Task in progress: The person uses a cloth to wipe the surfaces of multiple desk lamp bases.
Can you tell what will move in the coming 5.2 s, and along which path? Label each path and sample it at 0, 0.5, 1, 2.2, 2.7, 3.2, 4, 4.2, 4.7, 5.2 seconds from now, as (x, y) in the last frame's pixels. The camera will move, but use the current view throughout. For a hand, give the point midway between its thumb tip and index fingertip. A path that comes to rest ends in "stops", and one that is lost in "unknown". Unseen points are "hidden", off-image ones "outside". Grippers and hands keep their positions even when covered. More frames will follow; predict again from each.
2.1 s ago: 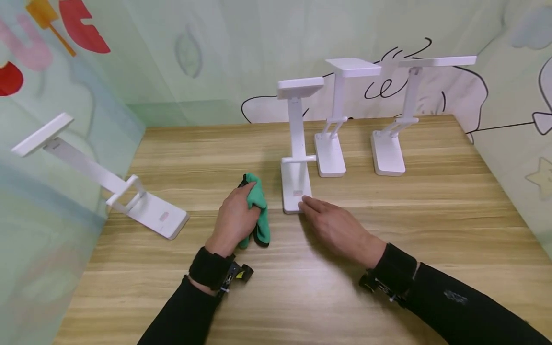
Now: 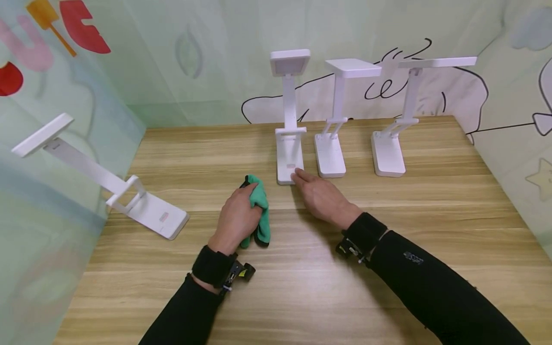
green cleaning cloth: (261, 208) (264, 210) (284, 215) (327, 207) (339, 211) stops
white folding desk lamp: (108, 179) (108, 179) (108, 179) (108, 179) (108, 179) (108, 180) (108, 178) (109, 178) (116, 174) (141, 168)
left hand: (263, 194) (265, 194) (286, 199) (300, 213) (237, 200) (178, 197) (177, 199) (175, 198) (179, 198) (199, 197)
right hand: (305, 182) (306, 182) (306, 194) (340, 211) (347, 214) (355, 208) stops

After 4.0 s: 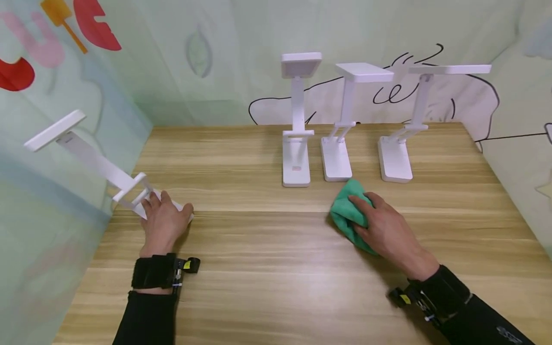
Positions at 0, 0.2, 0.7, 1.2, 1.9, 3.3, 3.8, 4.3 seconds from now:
green cleaning cloth: (348, 212) (347, 211) (347, 211) (347, 212) (348, 213) (339, 204) (313, 202) (275, 208)
white folding desk lamp: (116, 175) (116, 175) (123, 172) (149, 167) (207, 169) (266, 166) (266, 165) (269, 170)
left hand: (182, 198) (180, 197) (185, 198) (204, 197) (249, 206) (280, 214) (268, 179) (272, 187)
right hand: (358, 210) (357, 210) (357, 211) (358, 211) (359, 211) (348, 211) (320, 205) (282, 208)

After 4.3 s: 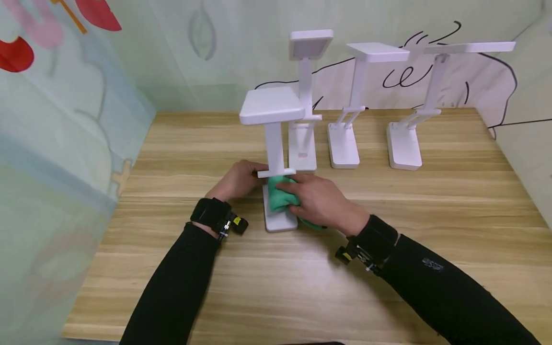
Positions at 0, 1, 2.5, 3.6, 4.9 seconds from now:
green cleaning cloth: (281, 196) (278, 198) (291, 205) (299, 198) (305, 205)
right hand: (289, 197) (284, 199) (301, 212) (306, 191) (307, 194)

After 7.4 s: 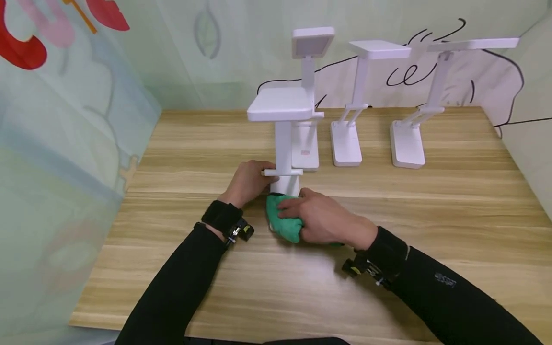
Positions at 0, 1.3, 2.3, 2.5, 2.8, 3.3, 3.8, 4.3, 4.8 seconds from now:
green cleaning cloth: (285, 219) (296, 227) (291, 229) (306, 229) (300, 223) (282, 227) (315, 225) (337, 204) (302, 202)
left hand: (285, 174) (286, 175) (285, 174) (284, 174) (285, 174) (286, 173) (285, 173) (278, 176) (307, 194)
right hand: (295, 221) (308, 235) (305, 228) (320, 223) (313, 220) (298, 227) (329, 219) (348, 193) (311, 201)

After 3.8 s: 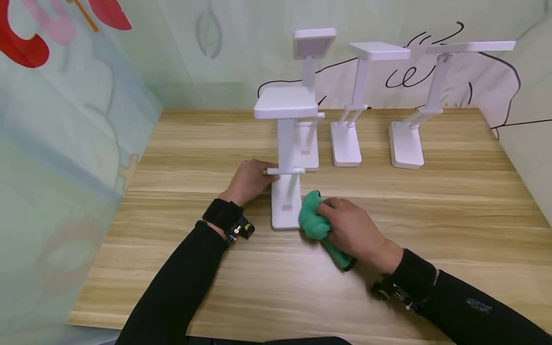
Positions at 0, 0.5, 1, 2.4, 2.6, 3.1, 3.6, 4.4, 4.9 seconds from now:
green cleaning cloth: (316, 224) (337, 203) (303, 202) (266, 187) (271, 201) (273, 235) (255, 217) (273, 221) (253, 218)
left hand: (285, 173) (278, 176) (308, 193) (275, 175) (279, 186) (284, 216) (268, 200) (280, 200) (267, 202)
right hand: (329, 219) (348, 192) (312, 200) (304, 212) stops

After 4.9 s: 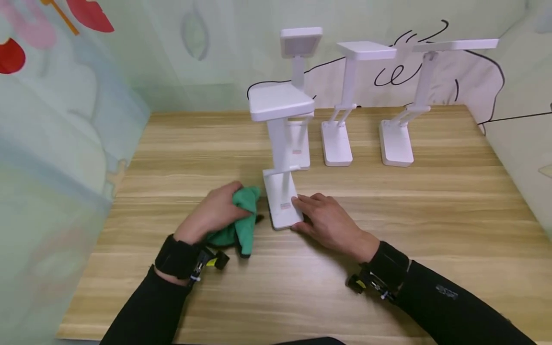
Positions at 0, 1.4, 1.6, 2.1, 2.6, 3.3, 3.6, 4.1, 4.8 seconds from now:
green cleaning cloth: (244, 220) (247, 183) (249, 191) (256, 224) (259, 230) (280, 212) (300, 201) (343, 180) (354, 196)
left hand: (259, 204) (257, 172) (258, 176) (264, 203) (269, 208) (283, 184) (301, 191) (288, 202) (297, 215)
right hand: (300, 212) (297, 216) (296, 216) (294, 214) (293, 212) (295, 205) (307, 209) (358, 189) (360, 189)

